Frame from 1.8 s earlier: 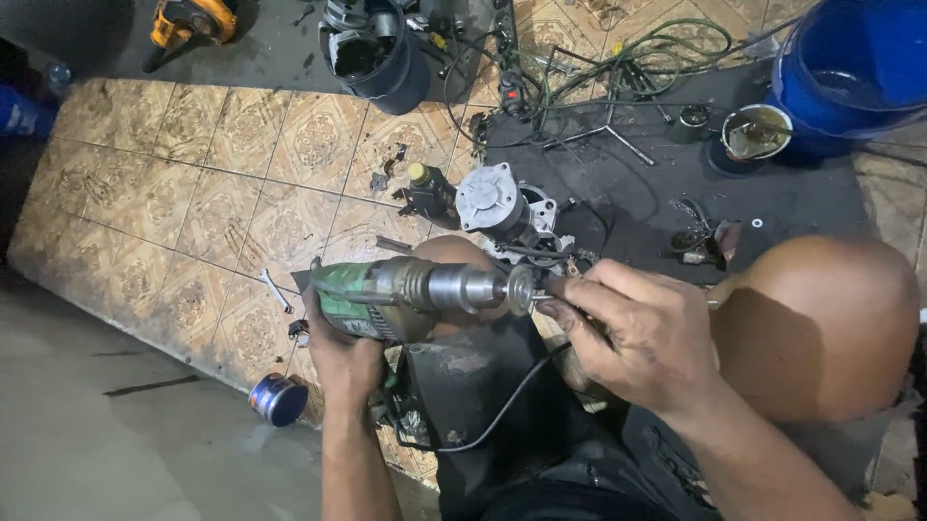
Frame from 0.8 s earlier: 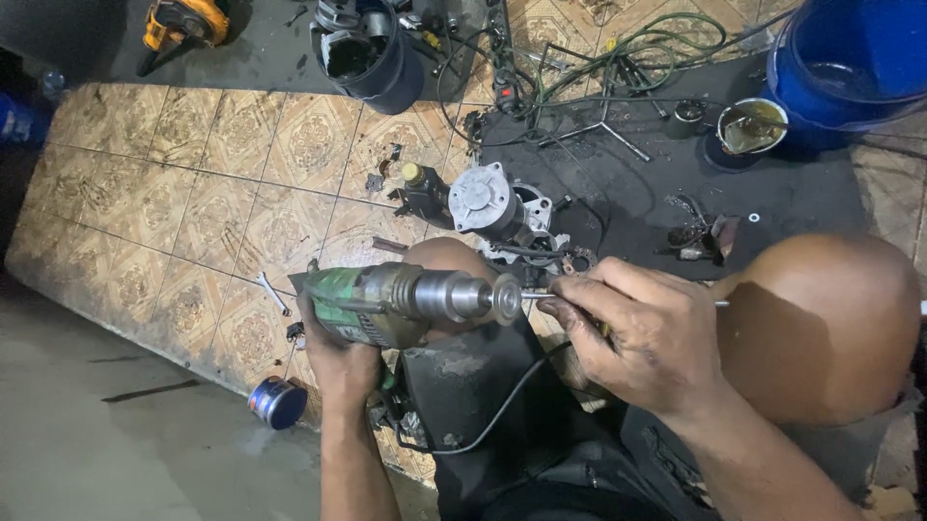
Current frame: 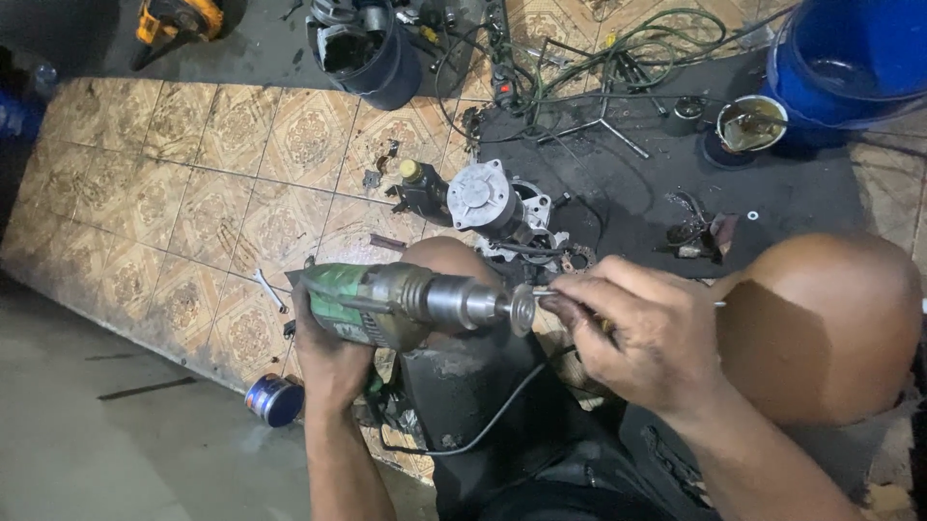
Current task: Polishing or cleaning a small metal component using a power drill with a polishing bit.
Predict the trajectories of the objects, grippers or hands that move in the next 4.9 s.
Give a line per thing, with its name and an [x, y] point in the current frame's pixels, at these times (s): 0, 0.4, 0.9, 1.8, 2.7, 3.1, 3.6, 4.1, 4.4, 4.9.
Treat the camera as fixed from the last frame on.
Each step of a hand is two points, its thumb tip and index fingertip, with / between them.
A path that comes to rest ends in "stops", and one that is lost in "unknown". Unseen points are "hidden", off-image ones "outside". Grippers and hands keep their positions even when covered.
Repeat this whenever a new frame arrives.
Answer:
left hand: [401, 315]/[341, 277] [325, 361]/[315, 293] [345, 316]/[332, 274] [403, 356]/[372, 268] [367, 307]/[378, 265] stops
right hand: [560, 293]/[551, 294] [600, 284]/[582, 262] [594, 295]/[576, 279] [604, 288]/[574, 271] [579, 296]/[559, 282] [586, 291]/[569, 276] [588, 296]/[560, 282] [587, 302]/[561, 286] stops

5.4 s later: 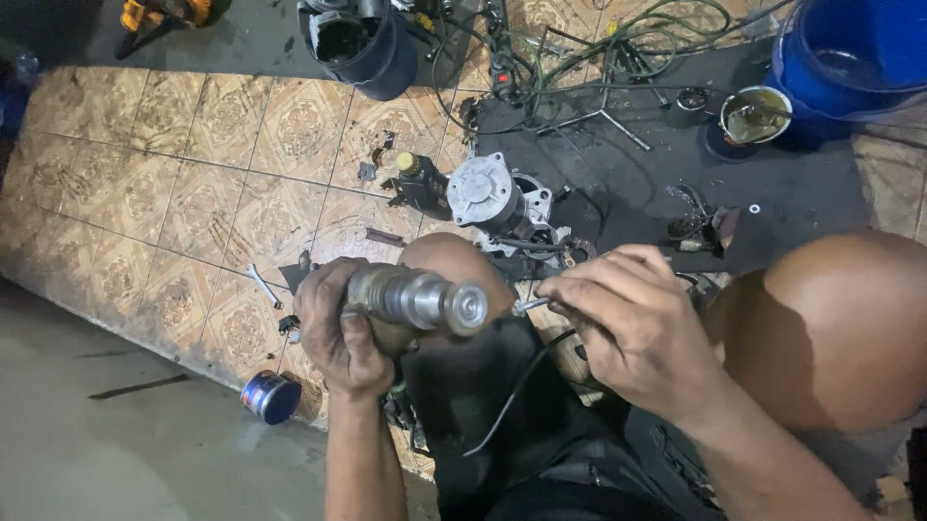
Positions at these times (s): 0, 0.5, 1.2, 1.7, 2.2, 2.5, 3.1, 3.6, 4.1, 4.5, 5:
green power drill with wire brush bit: [380, 300] [384, 297] [392, 298] stops
long thin metal bolt: [597, 287] [602, 288] [607, 292] [627, 294] [627, 298] [627, 299] [621, 302] [620, 301] [625, 301] stops
left hand: [352, 318]/[362, 270] [434, 368]/[371, 269] [370, 317]/[380, 268] [375, 315]/[381, 266] stops
right hand: [575, 304]/[546, 289] [569, 286]/[551, 271] [598, 308]/[548, 276] [597, 307]/[555, 278] [599, 305]/[564, 285] [591, 315]/[558, 289] [580, 306]/[561, 295] [577, 307]/[560, 288] [585, 309]/[563, 287] [589, 303]/[564, 290] [589, 303]/[567, 295]

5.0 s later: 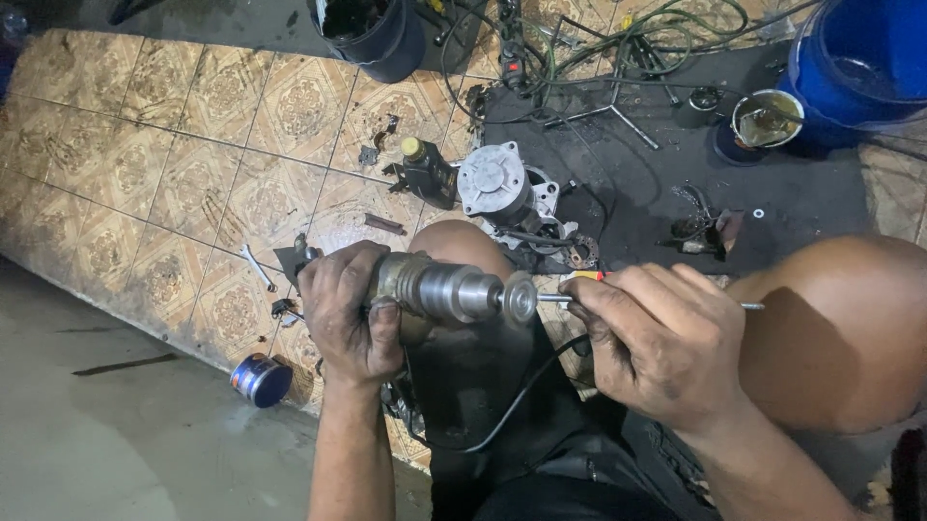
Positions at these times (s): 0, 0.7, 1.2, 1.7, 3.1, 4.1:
right hand: [606, 302]/[582, 292] [588, 307]/[577, 292] [604, 301]/[577, 292] [603, 300]/[578, 293] [606, 311]/[585, 295] [582, 309]/[582, 295]

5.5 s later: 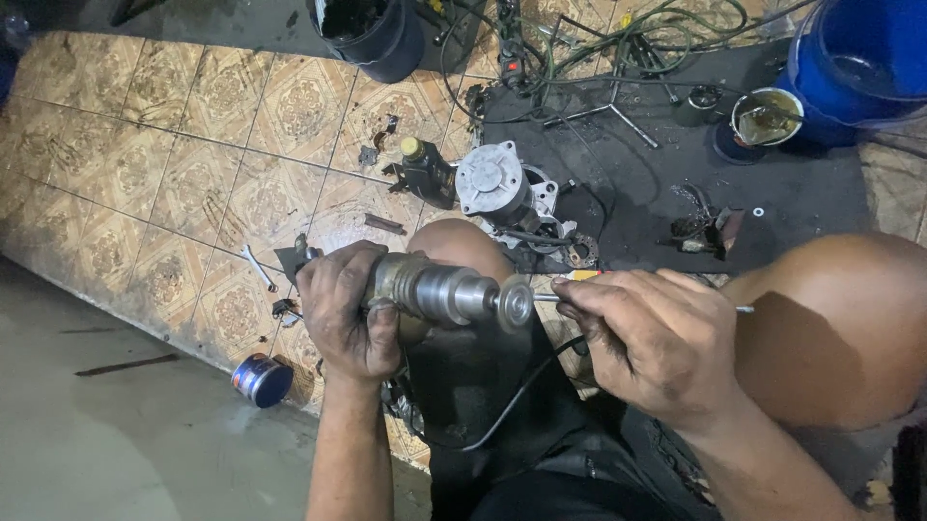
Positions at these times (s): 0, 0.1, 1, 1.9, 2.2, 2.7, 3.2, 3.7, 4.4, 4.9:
long thin metal bolt: [637, 302] [638, 302] [641, 308] [639, 305] [640, 306] [641, 307] [643, 308] [651, 309] [654, 316] [630, 289]
left hand: [387, 307]/[385, 256] [386, 306]/[385, 257] [374, 310]/[381, 260] [388, 308]/[385, 256] [390, 308]/[386, 256] [391, 310]/[387, 255] [391, 308]/[387, 253] [393, 307]/[384, 256] [404, 312]/[387, 254] [457, 355]/[395, 252]

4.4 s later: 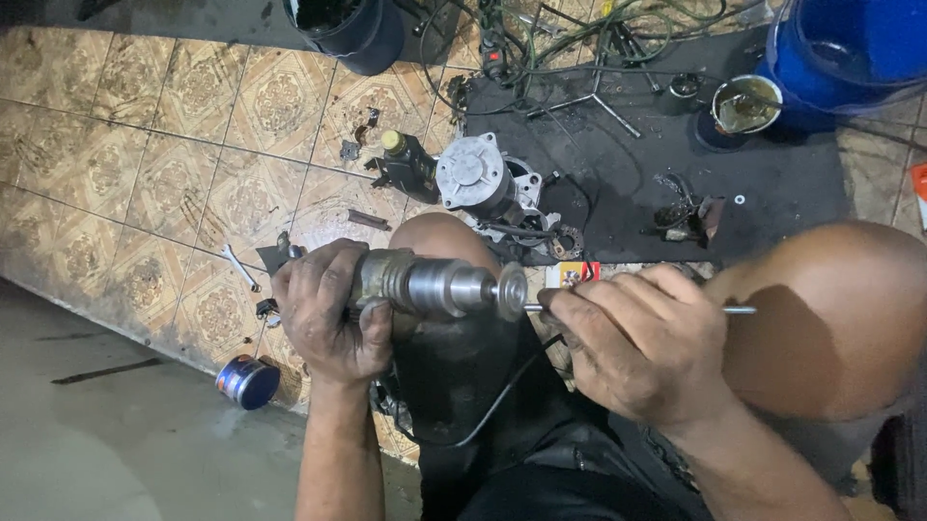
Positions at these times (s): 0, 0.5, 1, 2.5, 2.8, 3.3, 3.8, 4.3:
long thin metal bolt: [636, 308] [612, 282] [602, 275] [602, 262] [600, 264] [587, 280] [587, 289] [586, 290]
left hand: [383, 312]/[366, 252] [441, 353]/[374, 250] [431, 331]/[373, 252] stops
right hand: [582, 311]/[555, 298] [581, 287]/[561, 270] [560, 279]/[546, 263] [575, 284]/[551, 266] [574, 287]/[548, 267] [550, 288]/[541, 277] [557, 285]/[537, 264] [556, 286]/[538, 266]

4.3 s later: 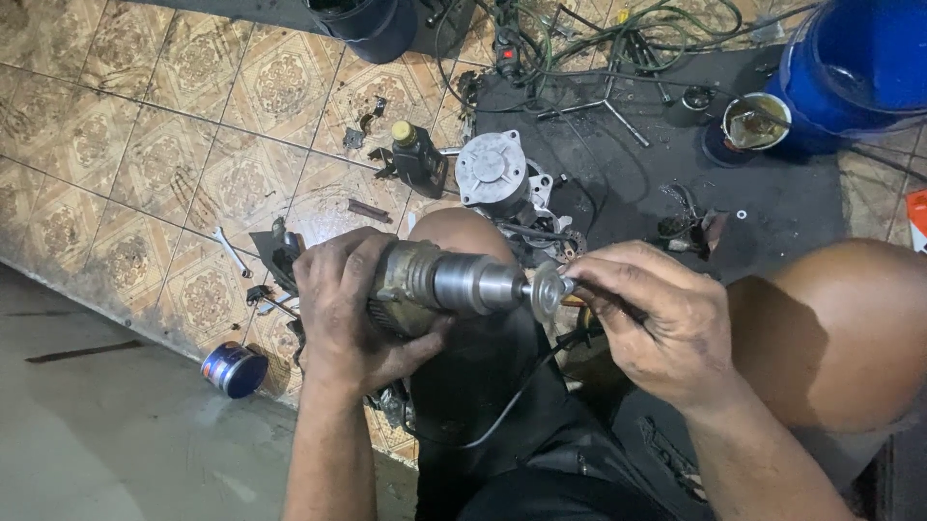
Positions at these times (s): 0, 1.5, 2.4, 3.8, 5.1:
green power drill with wire brush bit: [407, 287] [404, 283] [410, 280] [283, 320] [296, 319]
long thin metal bolt: [616, 295] [618, 270] [627, 294] [462, 199] hidden
left hand: [449, 323]/[393, 244] [448, 323]/[385, 241] [453, 310]/[388, 238] [333, 337]/[257, 293] [345, 341]/[266, 292]
right hand: [583, 289]/[568, 268] [623, 247]/[647, 181] [592, 288]/[590, 257] [480, 192]/[439, 166] [455, 196]/[479, 180]

